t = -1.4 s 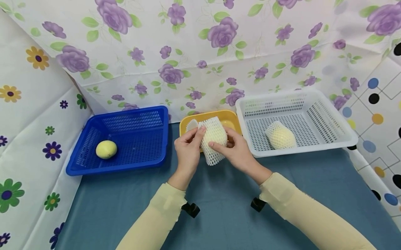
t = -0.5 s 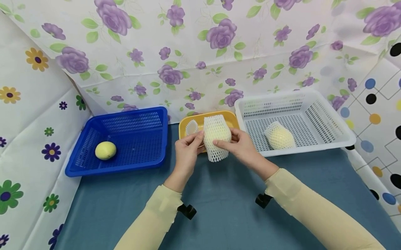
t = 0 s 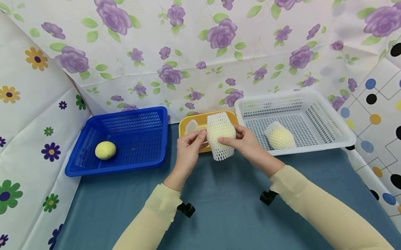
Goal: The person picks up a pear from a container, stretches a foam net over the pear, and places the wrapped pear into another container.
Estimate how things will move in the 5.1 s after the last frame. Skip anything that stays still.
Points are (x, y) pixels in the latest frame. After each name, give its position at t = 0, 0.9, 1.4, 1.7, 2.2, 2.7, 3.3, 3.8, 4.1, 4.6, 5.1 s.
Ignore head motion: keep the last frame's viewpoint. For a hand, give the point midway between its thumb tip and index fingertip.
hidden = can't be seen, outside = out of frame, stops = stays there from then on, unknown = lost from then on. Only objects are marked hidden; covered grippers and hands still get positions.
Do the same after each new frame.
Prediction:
pear wrapped in white foam net: (221, 135) (277, 105) (307, 105) (309, 112) (302, 121) (301, 128) (301, 130) (302, 131) stops
left hand: (204, 131) (197, 136) (198, 138) (197, 140) stops
right hand: (219, 133) (274, 106) (306, 105) (307, 112) (300, 125) (298, 132) (299, 135) (299, 134) (298, 121) (272, 113) (246, 124)

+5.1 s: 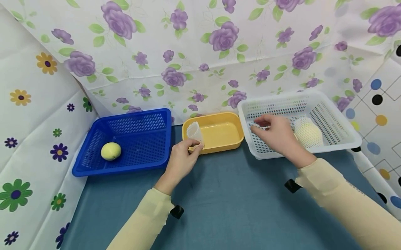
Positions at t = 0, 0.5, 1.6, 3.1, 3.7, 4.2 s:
left hand: (200, 144) (181, 141) (115, 167) stops
right hand: (248, 125) (238, 127) (204, 120) (114, 150) (100, 157) (103, 160)

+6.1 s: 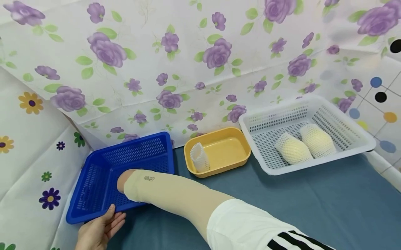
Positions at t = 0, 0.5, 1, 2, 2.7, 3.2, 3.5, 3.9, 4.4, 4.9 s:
yellow pear: hidden hidden (157, 158) (224, 152) (232, 150) (227, 152) (225, 154) (223, 158) (223, 164) (221, 172)
left hand: (114, 204) (115, 204) (114, 204) (115, 203) (151, 198) (190, 178) (203, 169) (215, 160) (219, 165) (218, 172)

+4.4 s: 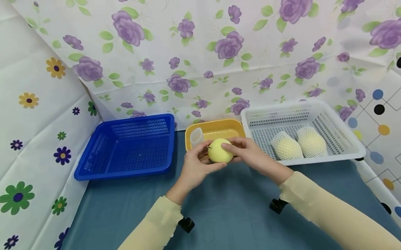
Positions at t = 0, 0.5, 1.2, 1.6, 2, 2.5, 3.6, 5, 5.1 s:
yellow pear: (221, 151) (217, 158) (220, 170) (222, 177) stops
white foam net sleeve: (197, 137) (197, 137) (197, 137) (197, 137) (197, 137) (197, 137) (197, 137) (204, 128) (207, 129)
left hand: (217, 151) (215, 157) (219, 171) (221, 176) (221, 179) (218, 177) (188, 131) (197, 122) (200, 123)
right hand: (219, 144) (220, 156) (218, 170) (220, 175) (220, 178) (222, 177) (227, 157) (209, 125) (208, 125)

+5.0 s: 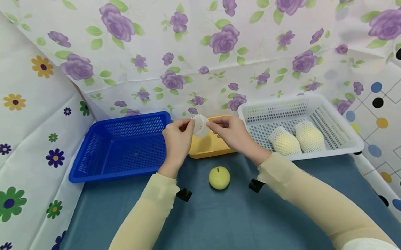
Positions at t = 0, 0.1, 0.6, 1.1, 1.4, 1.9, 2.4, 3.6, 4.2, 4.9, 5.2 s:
white foam net sleeve: (200, 126) (203, 127) (209, 126) (213, 119) (213, 124) (218, 125) (215, 130) (215, 132) (221, 135) (217, 139) (214, 135)
left hand: (193, 120) (196, 121) (199, 126) (201, 130) (200, 126) (208, 127) (205, 129) (198, 127) (208, 138) (207, 139) (203, 136)
right hand: (206, 123) (204, 123) (213, 122) (221, 122) (220, 125) (217, 131) (219, 125) (225, 125) stops

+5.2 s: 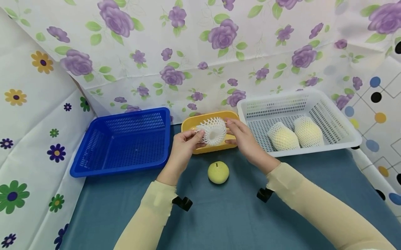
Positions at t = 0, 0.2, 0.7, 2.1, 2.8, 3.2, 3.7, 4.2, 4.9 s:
yellow pear: (218, 172) (218, 172) (218, 172) (221, 175) (226, 179) (228, 181) stops
white foam net sleeve: (212, 131) (211, 131) (206, 130) (199, 133) (200, 135) (200, 136) (201, 138) (207, 143) (212, 152)
left hand: (202, 132) (202, 132) (196, 133) (190, 136) (191, 138) (192, 139) (194, 141) (201, 149) (214, 162)
right hand: (223, 120) (225, 122) (226, 153) (216, 171) (221, 175) (222, 173) (223, 176) (226, 150) (224, 158)

